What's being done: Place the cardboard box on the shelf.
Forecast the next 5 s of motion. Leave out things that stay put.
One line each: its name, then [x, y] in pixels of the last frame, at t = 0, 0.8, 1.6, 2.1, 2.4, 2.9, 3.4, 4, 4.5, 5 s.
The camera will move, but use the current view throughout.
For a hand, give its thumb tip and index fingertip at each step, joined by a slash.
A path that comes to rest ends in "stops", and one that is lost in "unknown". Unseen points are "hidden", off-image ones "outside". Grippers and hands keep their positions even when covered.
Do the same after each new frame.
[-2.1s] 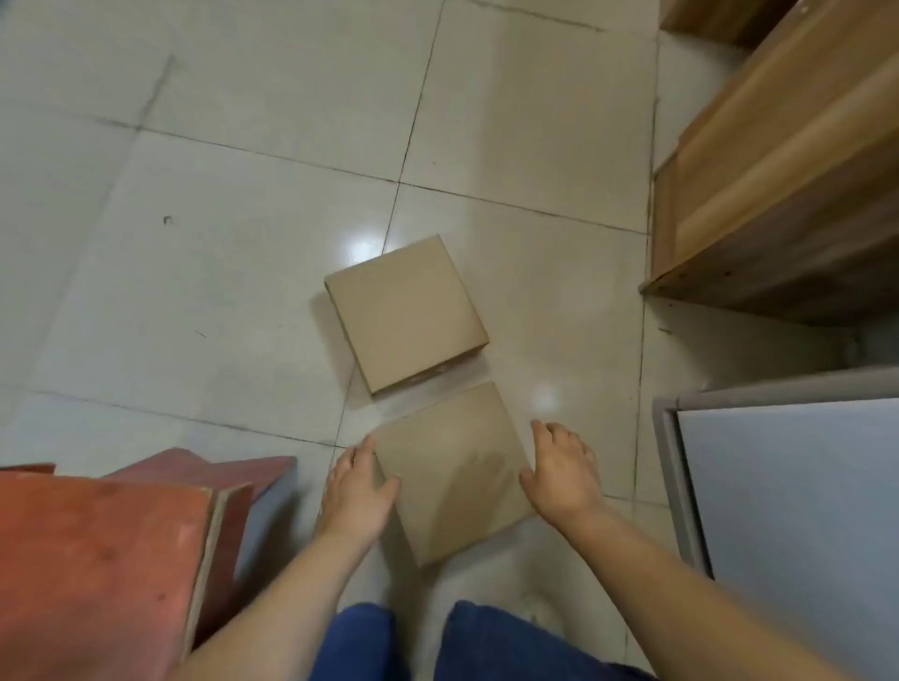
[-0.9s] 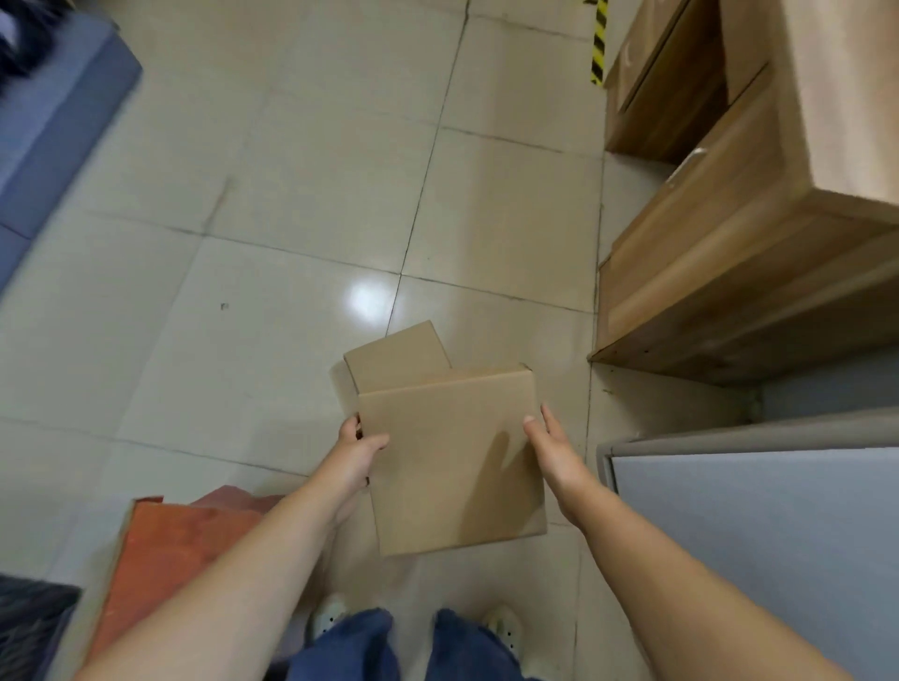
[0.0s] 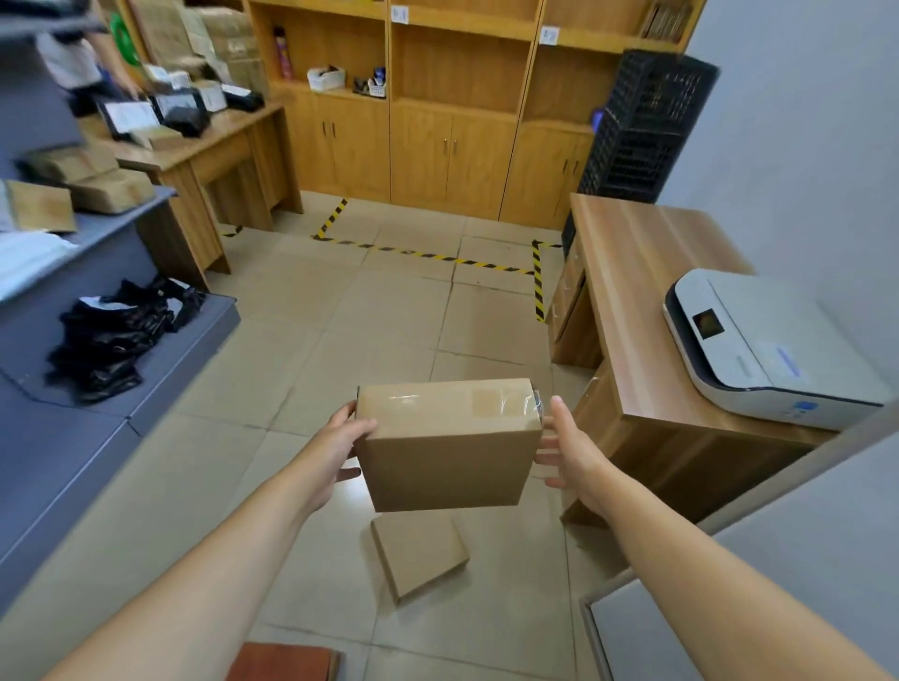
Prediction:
cardboard box labeled 菏泽: [448, 442] [407, 393] [405, 440] [388, 441] [383, 389] [408, 323] [478, 246] [468, 196] [404, 144] [379, 100]
left hand: [378, 422]/[370, 399] [316, 417]/[304, 394] [313, 428]/[294, 356] [281, 465]/[288, 375] [287, 433]/[273, 361] [338, 364]/[317, 316] [421, 293]/[397, 249] [426, 242]/[401, 207] [369, 183]/[353, 155] [348, 139]/[337, 104]
right hand: [553, 398]/[528, 422] [499, 415]/[505, 414] [526, 405]/[534, 326] [524, 373]/[535, 313] [478, 371]/[546, 319] [446, 415]/[520, 334] [495, 318]/[540, 259] [489, 251]/[517, 205] [421, 189]/[449, 153] [392, 144]/[419, 111]

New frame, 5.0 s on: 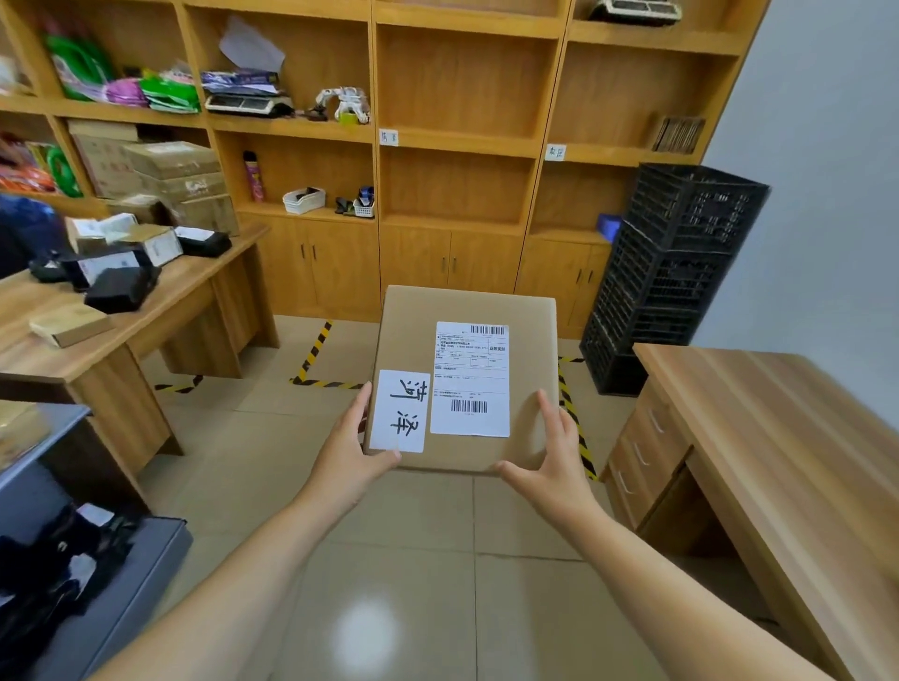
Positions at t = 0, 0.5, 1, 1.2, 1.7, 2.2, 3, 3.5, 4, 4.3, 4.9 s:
cardboard box labeled 菏泽: [464, 379] [488, 246] [478, 196] [463, 180] [430, 147] [440, 138] [407, 122] [392, 109] [402, 88] stops
left hand: [399, 453]/[371, 379] [435, 335]/[430, 285] [439, 277]/[434, 242] [432, 254]/[428, 223] [411, 212]/[411, 187] [419, 192]/[417, 171] [393, 168]/[391, 151] [382, 154]/[382, 136] [389, 127]/[388, 111] stops
right hand: [494, 463]/[539, 387] [495, 329]/[525, 283] [485, 268]/[506, 232] [473, 247]/[494, 216] [445, 210]/[464, 186] [449, 190]/[463, 170] [419, 168]/[428, 151] [406, 154]/[415, 138] [411, 130]/[417, 112] [410, 123]/[415, 111] [411, 119]/[415, 109]

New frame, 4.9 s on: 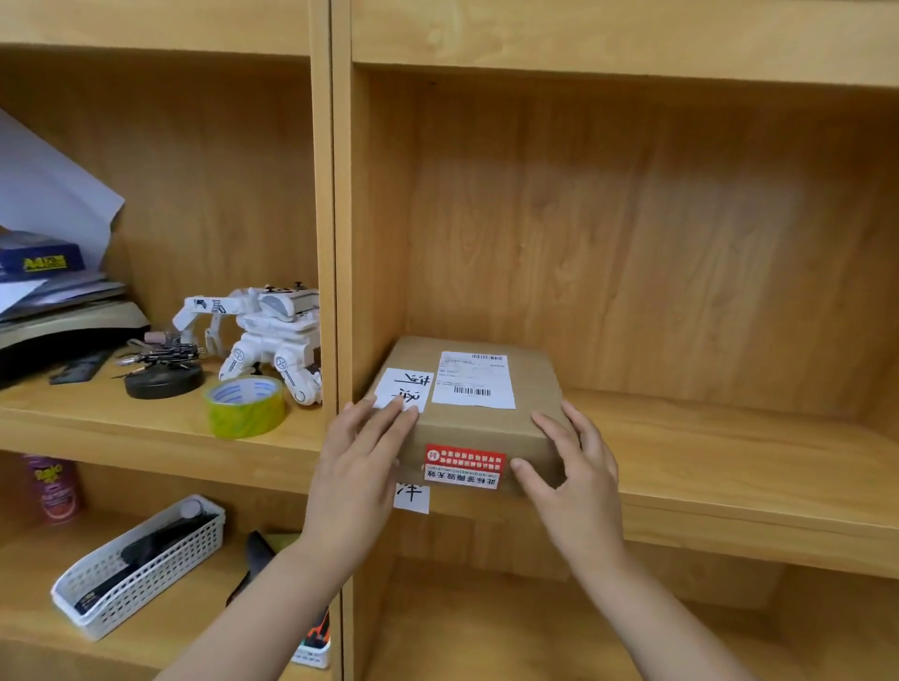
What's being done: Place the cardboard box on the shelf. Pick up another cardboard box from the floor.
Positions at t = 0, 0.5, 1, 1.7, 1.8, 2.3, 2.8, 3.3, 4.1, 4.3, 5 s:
cardboard box labeled 菏泽: [468, 410] [438, 385] [414, 384] [465, 416] [465, 416] hidden hidden hidden hidden hidden hidden
left hand: [389, 465]/[407, 408] [369, 452]/[401, 385] [381, 448]/[410, 384] [626, 607]/[651, 567] [694, 674]/[726, 632] unknown
right hand: [514, 460]/[533, 411] [501, 428]/[513, 387] [504, 436]/[524, 378] [714, 663]/[761, 589] outside unknown

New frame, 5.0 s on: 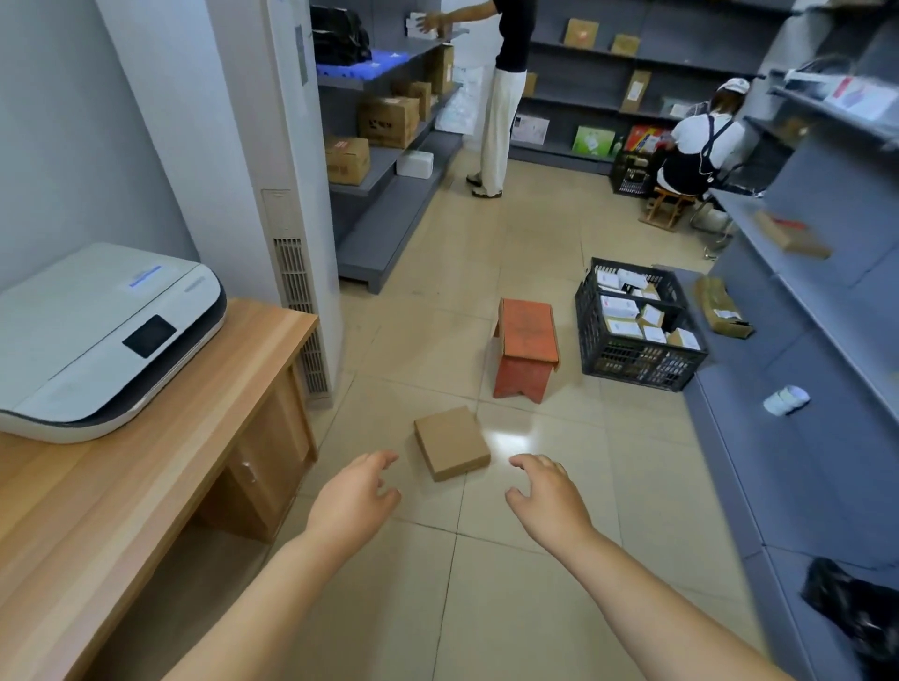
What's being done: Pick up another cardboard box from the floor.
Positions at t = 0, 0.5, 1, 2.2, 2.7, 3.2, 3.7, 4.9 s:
cardboard box labeled 枣庄: [451, 442] [451, 442] [451, 442] [451, 442] [447, 441] [448, 430] [436, 361] [368, 233]
left hand: [396, 485]/[396, 445] [452, 394]/[448, 371] [488, 354]/[477, 342] [444, 397]/[436, 394] [435, 446]/[421, 440] [438, 433]/[428, 430] [421, 361]/[413, 356] [355, 222]/[327, 213]
right hand: [513, 486]/[510, 454] [546, 400]/[545, 381] [561, 343]/[554, 332] [485, 380]/[480, 373] [473, 428]/[472, 422] [471, 417]/[469, 410] [466, 343]/[461, 336] [404, 177]/[395, 198]

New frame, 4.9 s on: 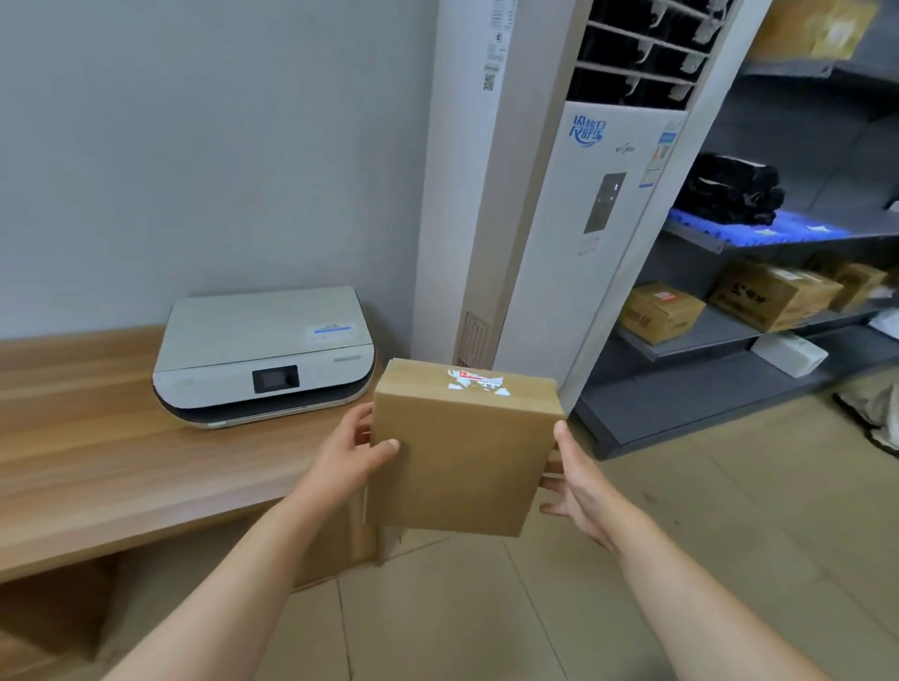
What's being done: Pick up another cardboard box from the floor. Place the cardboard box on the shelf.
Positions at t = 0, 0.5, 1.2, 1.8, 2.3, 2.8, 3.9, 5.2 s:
cardboard box labeled 枣庄: [464, 448] [457, 397] [452, 348] [452, 328] [341, 372] outside outside hidden
left hand: [397, 439]/[384, 403] [385, 395]/[379, 358] [382, 387]/[363, 356] [393, 412]/[364, 346] [288, 499]/[234, 428] outside unknown
right hand: [555, 419]/[538, 431] [551, 386]/[524, 395] [537, 404]/[527, 378] [544, 404]/[539, 352] [441, 427]/[441, 347] [61, 500]/[46, 390] outside unknown

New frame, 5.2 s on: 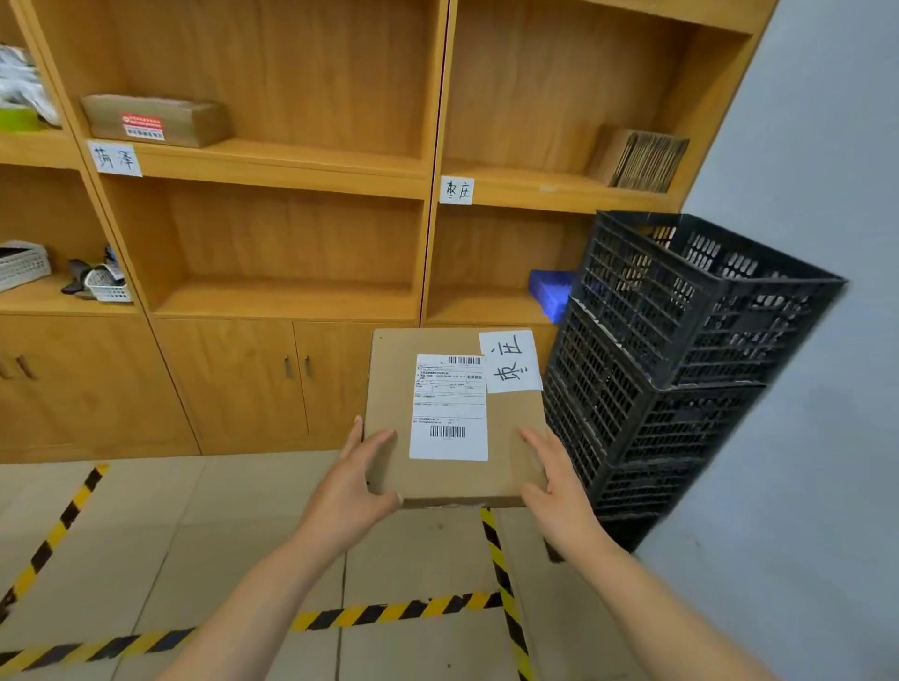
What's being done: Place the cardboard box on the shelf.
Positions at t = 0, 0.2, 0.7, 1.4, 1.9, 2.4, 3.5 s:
cardboard box labeled 枣庄: [455, 416] [468, 353] [490, 247] [489, 167] [494, 142] [494, 141] [485, 138]
left hand: [402, 495]/[393, 424] [424, 416]/[420, 361] [456, 290]/[449, 250] [460, 200]/[459, 170] [470, 175]/[471, 150] [468, 151]/[471, 144] [453, 153]/[468, 124]
right hand: [523, 485]/[518, 426] [525, 410]/[521, 363] [530, 290]/[526, 256] [519, 205]/[519, 180] [509, 179]/[517, 154] [513, 150]/[511, 146] [506, 149]/[512, 135]

